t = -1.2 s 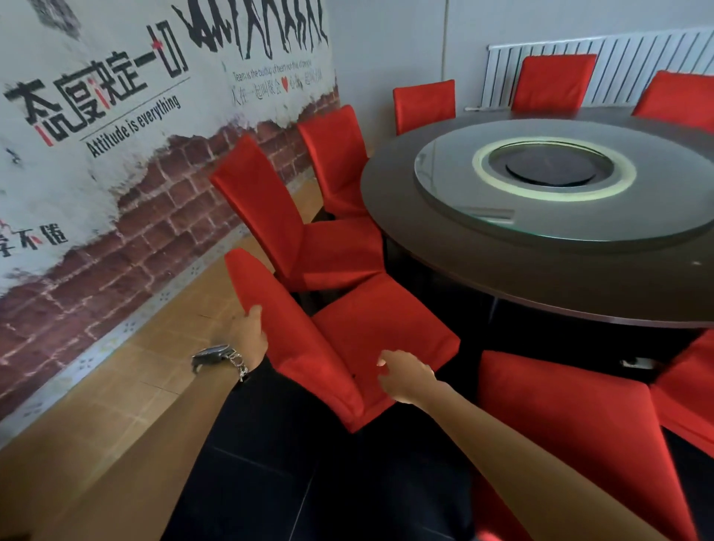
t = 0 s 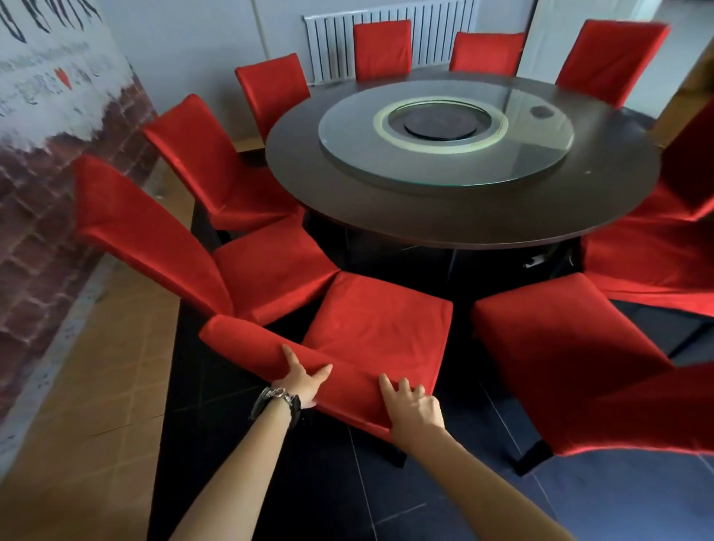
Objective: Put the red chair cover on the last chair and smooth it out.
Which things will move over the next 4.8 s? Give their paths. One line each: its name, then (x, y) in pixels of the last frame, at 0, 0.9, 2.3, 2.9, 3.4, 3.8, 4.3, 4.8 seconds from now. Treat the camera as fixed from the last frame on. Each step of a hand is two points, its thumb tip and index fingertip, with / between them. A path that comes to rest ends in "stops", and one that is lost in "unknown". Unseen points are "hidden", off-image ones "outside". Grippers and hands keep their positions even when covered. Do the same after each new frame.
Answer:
red covered chair: (351, 357) (379, 358) (391, 351) stops
red covered chair: (218, 268) (218, 268) (218, 268) (218, 268) (218, 268) (208, 247) (200, 239) (186, 236)
left hand: (332, 365)/(278, 342) (377, 373)/(299, 354) (316, 343)/(266, 332) (76, 262)/(73, 253) (67, 207)/(66, 218) (105, 196)/(78, 188) (113, 191)/(85, 181) (121, 194)/(92, 185)
right hand: (400, 428)/(384, 370) (459, 432)/(438, 392) (419, 381)/(438, 371) (250, 311)/(261, 312) (165, 242)/(179, 248) (76, 234)/(130, 215) (95, 228)/(115, 217) (103, 230)/(121, 220)

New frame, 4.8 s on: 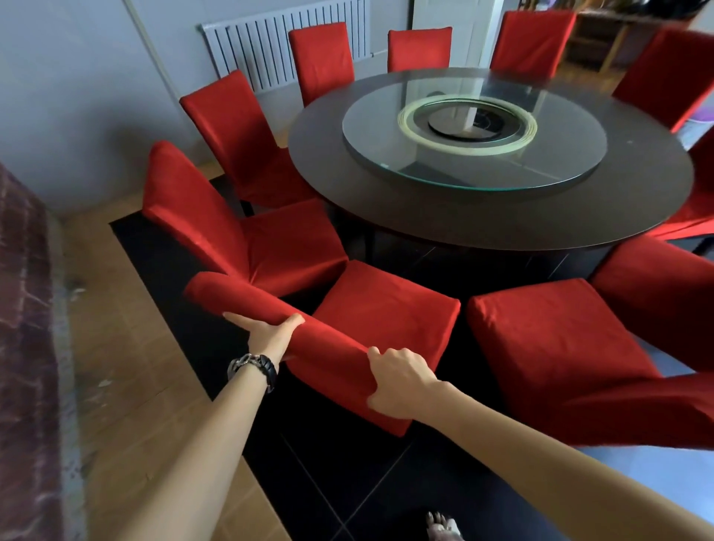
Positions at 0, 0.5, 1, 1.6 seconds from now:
red covered chair: (337, 335) (362, 340) (360, 345) (341, 365)
left hand: (299, 315)/(222, 318) (332, 319)/(255, 330) (321, 316)/(254, 326) (241, 301)/(231, 306)
right hand: (371, 385)/(374, 356) (413, 382)/(413, 349) (396, 389)/(401, 356) (321, 343)/(341, 326)

